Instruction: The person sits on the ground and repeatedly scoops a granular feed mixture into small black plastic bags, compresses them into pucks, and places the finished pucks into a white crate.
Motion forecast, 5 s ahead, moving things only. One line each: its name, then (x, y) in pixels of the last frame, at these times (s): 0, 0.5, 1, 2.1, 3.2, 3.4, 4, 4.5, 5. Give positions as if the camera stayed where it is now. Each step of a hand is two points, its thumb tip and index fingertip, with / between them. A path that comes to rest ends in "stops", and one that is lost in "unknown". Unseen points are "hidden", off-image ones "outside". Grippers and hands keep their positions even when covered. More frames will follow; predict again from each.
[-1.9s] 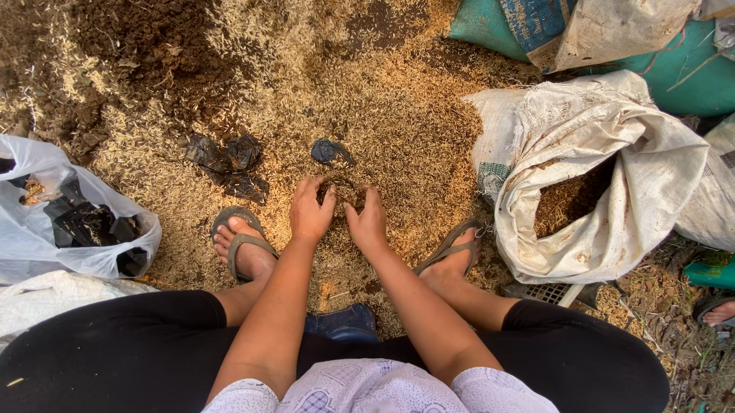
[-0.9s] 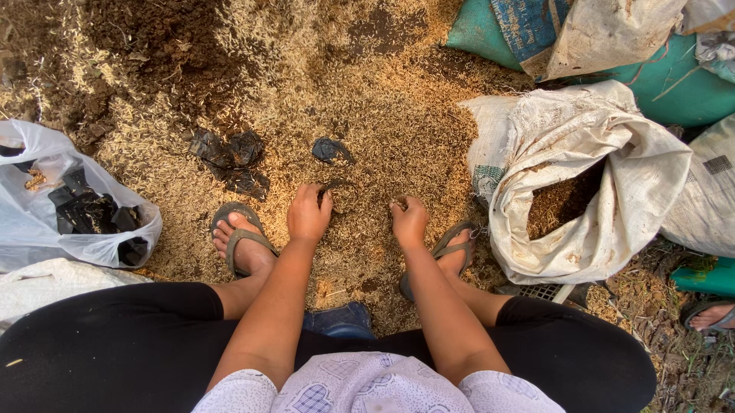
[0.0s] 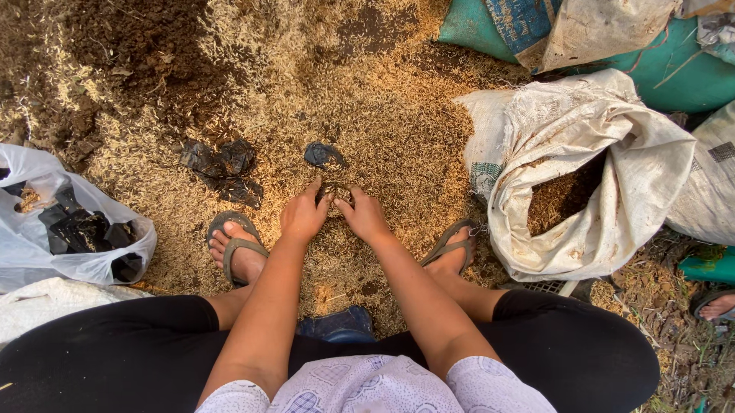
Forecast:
small black plastic bag: (334, 197) (352, 191) outside (685, 404) outside outside outside hidden hidden
small black plastic bag: (323, 155) (323, 155) (323, 155) (323, 155) (323, 155) (323, 155) (398, 165) (385, 184) (416, 168)
left hand: (329, 198)/(318, 181) (335, 183)/(317, 167) (286, 146)/(222, 114) (289, 177)/(273, 172) (287, 184)/(270, 170) (314, 171)/(296, 156) (383, 168)/(369, 157) (375, 173)/(356, 156) (394, 185)/(385, 153)
right hand: (339, 203)/(350, 192) (359, 185)/(363, 179) outside (615, 382)/(612, 384) (660, 405)/outside (700, 377)/(704, 375) (453, 189)/(453, 145) (421, 200)/(429, 158) (443, 159)/(442, 152)

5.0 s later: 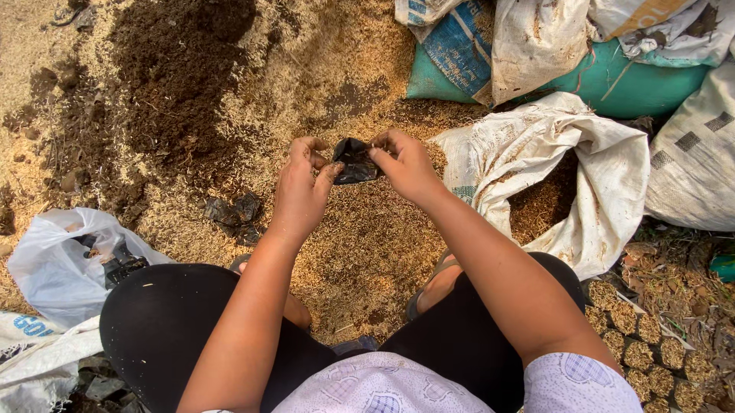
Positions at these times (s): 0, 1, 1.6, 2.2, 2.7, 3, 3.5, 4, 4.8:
small black plastic bag: (355, 161) (364, 167) (359, 164) (358, 167) (355, 175) (351, 160) (329, 222) (325, 229) (311, 215)
left hand: (334, 168)/(323, 148) (334, 171)/(327, 157) (332, 171)/(326, 161) (311, 148)/(329, 155) (330, 178)/(338, 151) (331, 175)/(320, 157) (312, 214)/(307, 209) (315, 226)/(302, 219) (299, 217)/(299, 204)
right hand: (373, 152)/(374, 150) (366, 176)/(365, 167) (353, 178)/(346, 170) (362, 192)/(353, 190) (344, 211)/(351, 191) (353, 175)/(347, 175) (331, 233)/(324, 223) (347, 193)/(347, 178) (333, 239)/(326, 220)

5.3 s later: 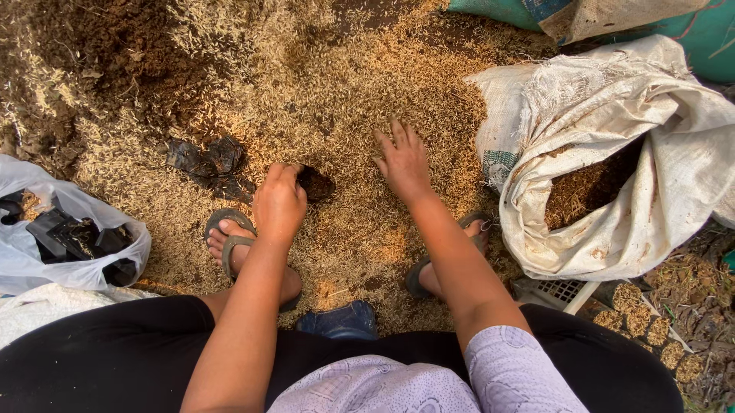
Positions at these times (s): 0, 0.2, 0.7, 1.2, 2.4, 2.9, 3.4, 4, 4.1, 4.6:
small black plastic bag: (314, 184) (318, 184) (355, 202) (362, 201) (309, 163) (347, 198) (346, 195) (343, 194) (348, 189) (352, 191)
left hand: (296, 188)/(298, 169) (301, 189)/(303, 170) (339, 203)/(346, 185) (338, 211)/(344, 191) (292, 167)/(290, 139) (329, 205)/(334, 179) (331, 205)/(336, 188) (333, 198)/(328, 177) (333, 196)/(323, 172) (337, 192)/(334, 177)
right hand: (368, 160)/(371, 135) (354, 209)/(353, 177) (391, 178)/(394, 161) (367, 205)/(364, 191) (389, 168)/(381, 151) (392, 164)/(400, 140) (387, 179)/(395, 159) (351, 203)/(343, 194) (366, 192)/(365, 184) (357, 169)/(367, 168)

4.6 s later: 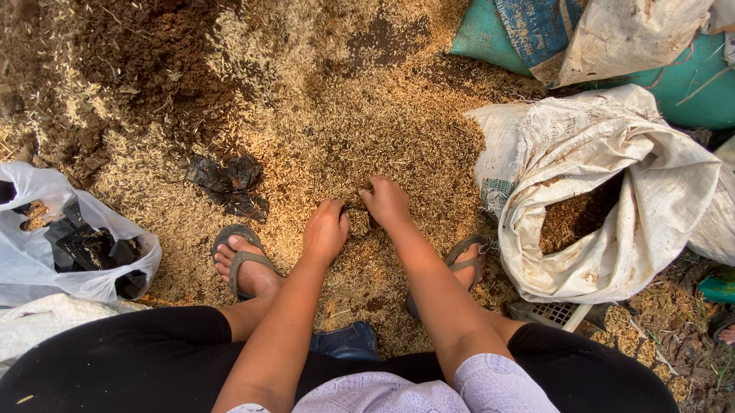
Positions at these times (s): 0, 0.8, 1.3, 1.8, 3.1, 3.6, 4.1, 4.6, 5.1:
left hand: (344, 214)/(341, 199) (343, 215)/(337, 199) (341, 212)/(340, 200) (342, 212)/(341, 204) (344, 214)/(337, 200) (341, 211)/(348, 206) (348, 216)/(344, 199) (347, 216)/(354, 211) (344, 212)/(338, 194)
right hand: (362, 193)/(371, 193) (352, 184)/(341, 165) (374, 201)/(376, 198) (351, 224)/(351, 221) (359, 225)/(376, 213) (355, 222)/(353, 215) (364, 223)/(374, 211) (358, 231)/(360, 219) (359, 226)/(374, 205)

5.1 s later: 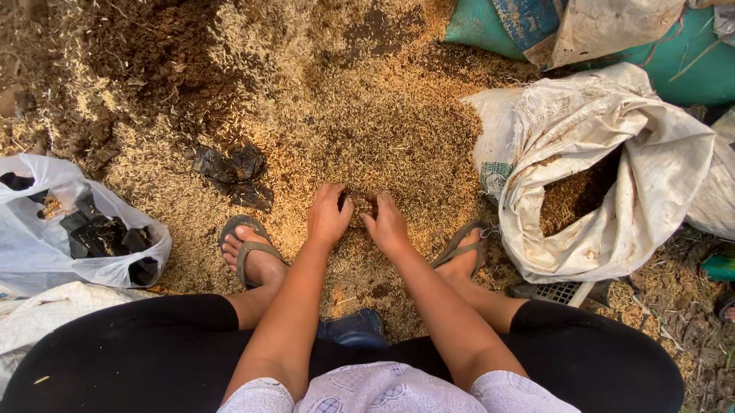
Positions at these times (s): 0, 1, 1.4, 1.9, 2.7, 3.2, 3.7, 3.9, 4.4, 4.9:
small black plastic bag: (359, 206) (354, 201) (359, 206) (351, 208) (346, 211) (355, 209) (348, 211) (348, 210) (350, 212) (712, 224)
left hand: (347, 198)/(340, 182) (346, 197)/(341, 182) (353, 193)/(357, 188) (337, 208)/(330, 193) (333, 201)/(332, 196) (342, 204)/(337, 191) (338, 216)/(327, 199) (337, 213)/(326, 197) (337, 205)/(333, 193) (343, 204)/(332, 183)
right hand: (362, 212)/(376, 191) (362, 206)/(369, 189) (362, 213)/(360, 200) (396, 210)/(407, 194) (348, 220)/(346, 212) (359, 201)/(367, 196) (346, 222)/(365, 202) (345, 219)/(362, 195) (356, 209)/(362, 217) (707, 210)/(713, 208)

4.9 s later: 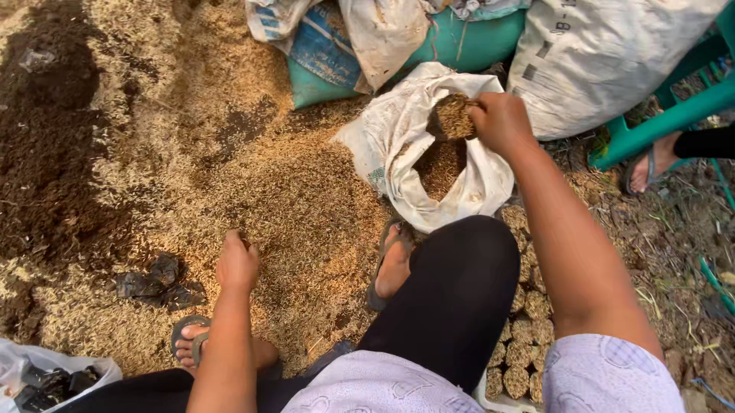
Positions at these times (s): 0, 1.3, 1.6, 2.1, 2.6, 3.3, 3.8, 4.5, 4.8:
small black plastic bag: (452, 117) (518, 328) (503, 318) (517, 332) stops
small black plastic bag: (165, 268) (165, 268) (165, 268) (165, 268) (165, 268) (166, 267) (211, 241) (259, 252) (259, 250)
left hand: (253, 247)/(238, 237) (281, 318)/(262, 302) (287, 320)/(268, 305) (280, 315)/(262, 302) (90, 295)/(64, 277) (177, 270)/(166, 275) (200, 244)/(186, 239) (232, 267)/(219, 259) (258, 259)/(244, 245)
right hand: (471, 111)/(476, 108) (522, 329)/(523, 334) (510, 317)/(513, 322) (547, 298)/(555, 307) (258, 319)/(254, 291) (252, 325)/(251, 304) (249, 280)/(255, 247) (281, 232)/(284, 238) (273, 241)/(277, 248)

